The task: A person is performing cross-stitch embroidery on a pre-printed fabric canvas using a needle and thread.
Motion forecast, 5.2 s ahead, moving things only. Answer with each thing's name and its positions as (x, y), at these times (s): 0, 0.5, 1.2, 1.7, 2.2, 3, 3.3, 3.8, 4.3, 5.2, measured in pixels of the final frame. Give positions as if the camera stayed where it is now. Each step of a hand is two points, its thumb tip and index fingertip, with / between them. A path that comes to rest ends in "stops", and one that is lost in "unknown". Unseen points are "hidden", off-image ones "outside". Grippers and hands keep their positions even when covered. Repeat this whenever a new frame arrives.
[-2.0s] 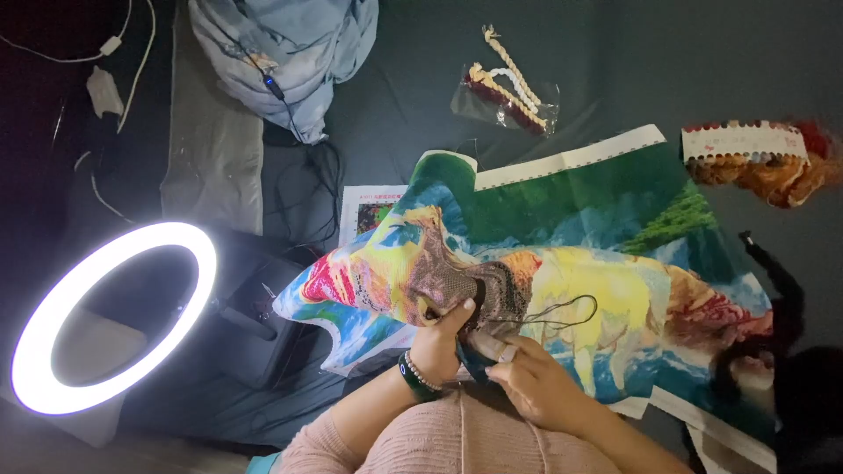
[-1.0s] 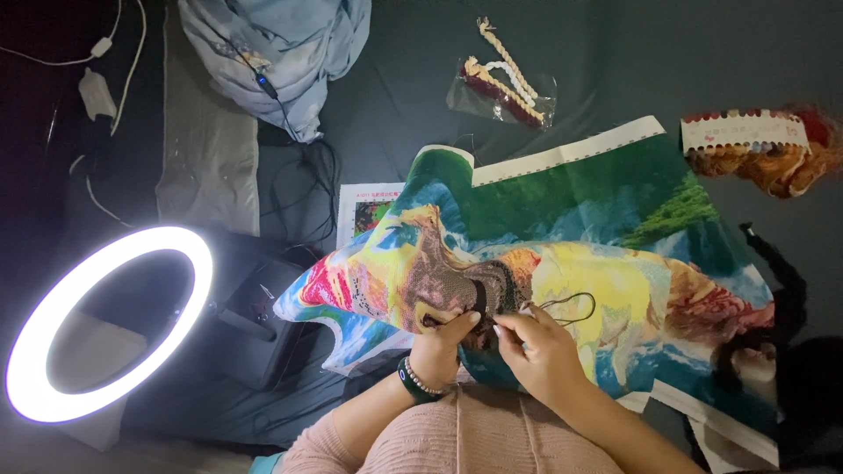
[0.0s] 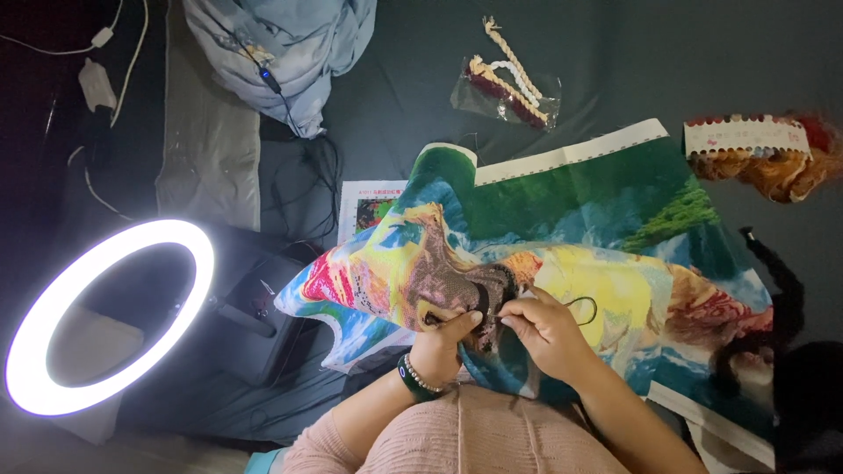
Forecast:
needle with dark thread: (495, 316) (496, 316) (469, 306) (505, 310) (562, 317) (490, 312) (489, 311) (491, 311) (491, 312) hidden
left hand: (463, 335)/(478, 314) (465, 327)/(465, 308) (469, 316)/(462, 311) (466, 332)/(471, 313) (458, 327)/(473, 313) (444, 335)/(470, 317) (454, 331)/(472, 314) (471, 329)/(474, 303) (484, 308)/(485, 298) (463, 331)/(475, 318)
right hand: (506, 318)/(500, 317) (505, 314)/(498, 312) (486, 306)/(473, 308) unknown

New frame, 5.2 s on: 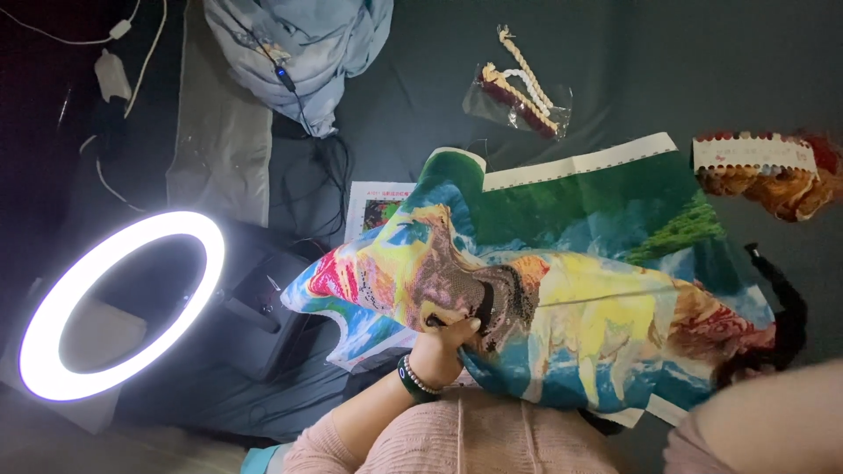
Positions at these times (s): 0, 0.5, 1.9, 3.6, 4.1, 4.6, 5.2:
left hand: (469, 336)/(482, 323) (457, 345)/(473, 321) (476, 318)/(486, 305) (469, 328)/(465, 323) (447, 342)/(473, 321) stops

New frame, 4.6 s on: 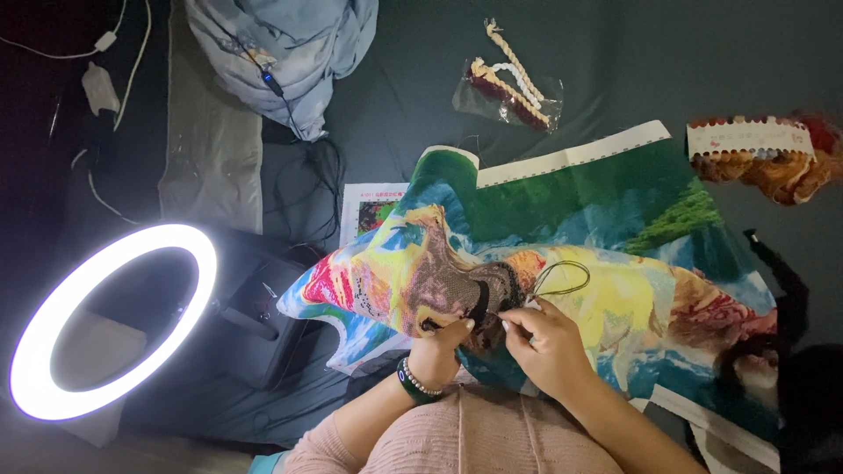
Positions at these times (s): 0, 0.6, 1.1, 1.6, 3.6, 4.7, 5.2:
needle with dark thread: (497, 315) (496, 314) (496, 313) (495, 316) (542, 309) (489, 311) (491, 312)
left hand: (448, 338)/(472, 324) (448, 336)/(469, 319) (443, 339)/(469, 319) (481, 337)/(484, 316) (454, 320)/(445, 313) (445, 341)/(465, 321) (470, 341)/(468, 318)
right hand: (507, 325)/(501, 314) (506, 325)/(502, 318) (505, 322)/(500, 316) (504, 316)/(497, 316) (579, 290)/(572, 283) (502, 321)/(496, 311) (502, 323)/(496, 313)

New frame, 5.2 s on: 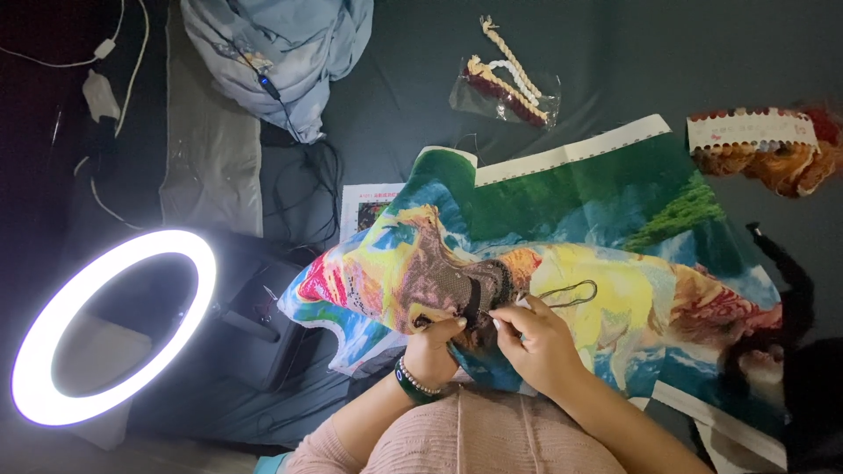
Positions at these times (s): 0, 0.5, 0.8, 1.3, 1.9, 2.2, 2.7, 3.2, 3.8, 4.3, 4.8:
needle with dark thread: (487, 312) (489, 313) (489, 312) (489, 313) (489, 314) (487, 310) (488, 315) (487, 316) (463, 310) (513, 309) (570, 307)
left hand: (469, 342)/(466, 318) (463, 337)/(468, 322) (465, 340)/(464, 319) (439, 345)/(462, 322) (438, 343)/(462, 322) (456, 338)/(465, 315) (469, 318)/(486, 304) (470, 320)/(484, 303) (459, 335)/(469, 320) (464, 336)/(461, 323) (447, 335)/(455, 337)
right hand: (498, 323)/(493, 313) (499, 323)/(496, 316) (498, 323)/(495, 315) (500, 324)/(494, 315) (501, 325)/(494, 315) (499, 319)/(493, 313) (499, 316)/(491, 314) (494, 317)/(490, 319) (488, 309)/(481, 309) unknown

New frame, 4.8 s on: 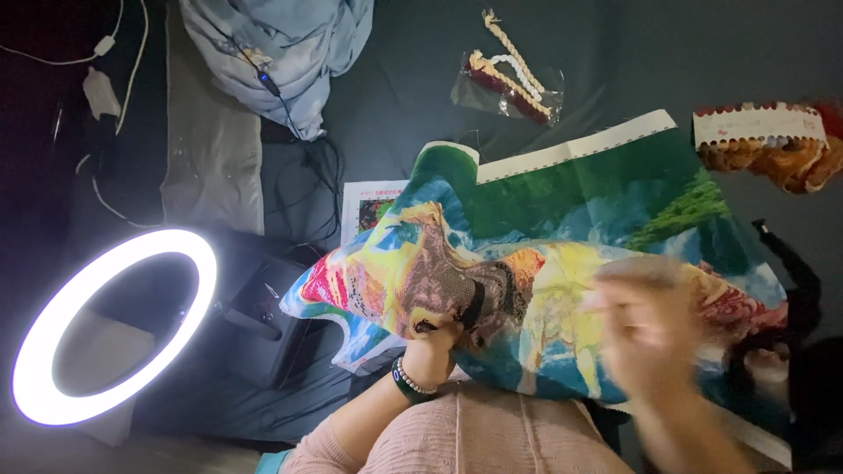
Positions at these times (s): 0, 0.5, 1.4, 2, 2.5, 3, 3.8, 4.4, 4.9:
needle with dark thread: (574, 309) (490, 312) stops
left hand: (449, 335)/(457, 337) (442, 339)/(460, 327) (447, 338)/(463, 316) (450, 333)/(466, 315) (453, 335)/(466, 316) (452, 335)/(465, 315) (452, 334)/(466, 315) (450, 345)/(463, 319) (472, 320)/(490, 306)
right hand: (609, 292)/(602, 289) (501, 327)/(494, 313) (500, 328)/(493, 316) (502, 329)/(495, 317) (501, 328)/(494, 316) (502, 328)/(496, 317) (502, 328)/(496, 317) (500, 325)/(493, 314) (500, 319)/(492, 318)

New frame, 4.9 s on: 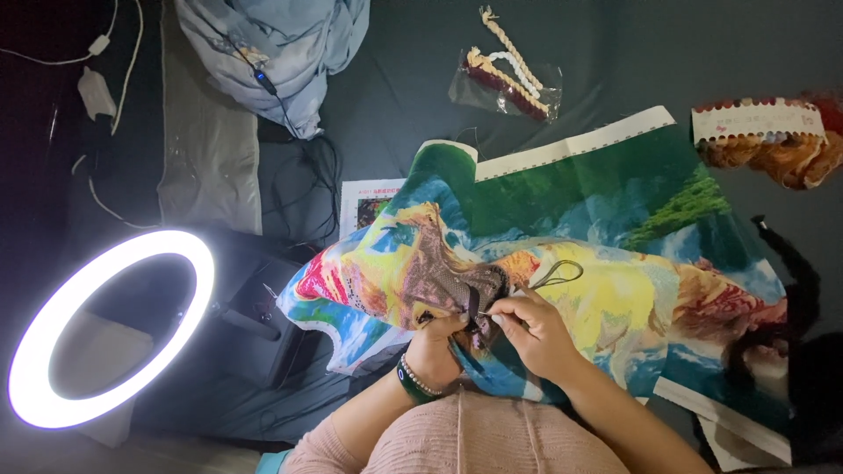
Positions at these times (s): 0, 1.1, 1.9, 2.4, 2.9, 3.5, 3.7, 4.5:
needle with dark thread: (485, 313) (463, 304) (501, 300) (529, 297) (488, 313) stops
left hand: (470, 317)/(488, 302) (443, 346)/(462, 315) (460, 340)/(458, 317) (455, 339)/(464, 321) (452, 339)/(463, 319) (452, 340)/(461, 321) (450, 331)/(461, 310) (458, 335)/(465, 306)
right hand: (498, 316)/(490, 315) (492, 312)/(467, 296) unknown

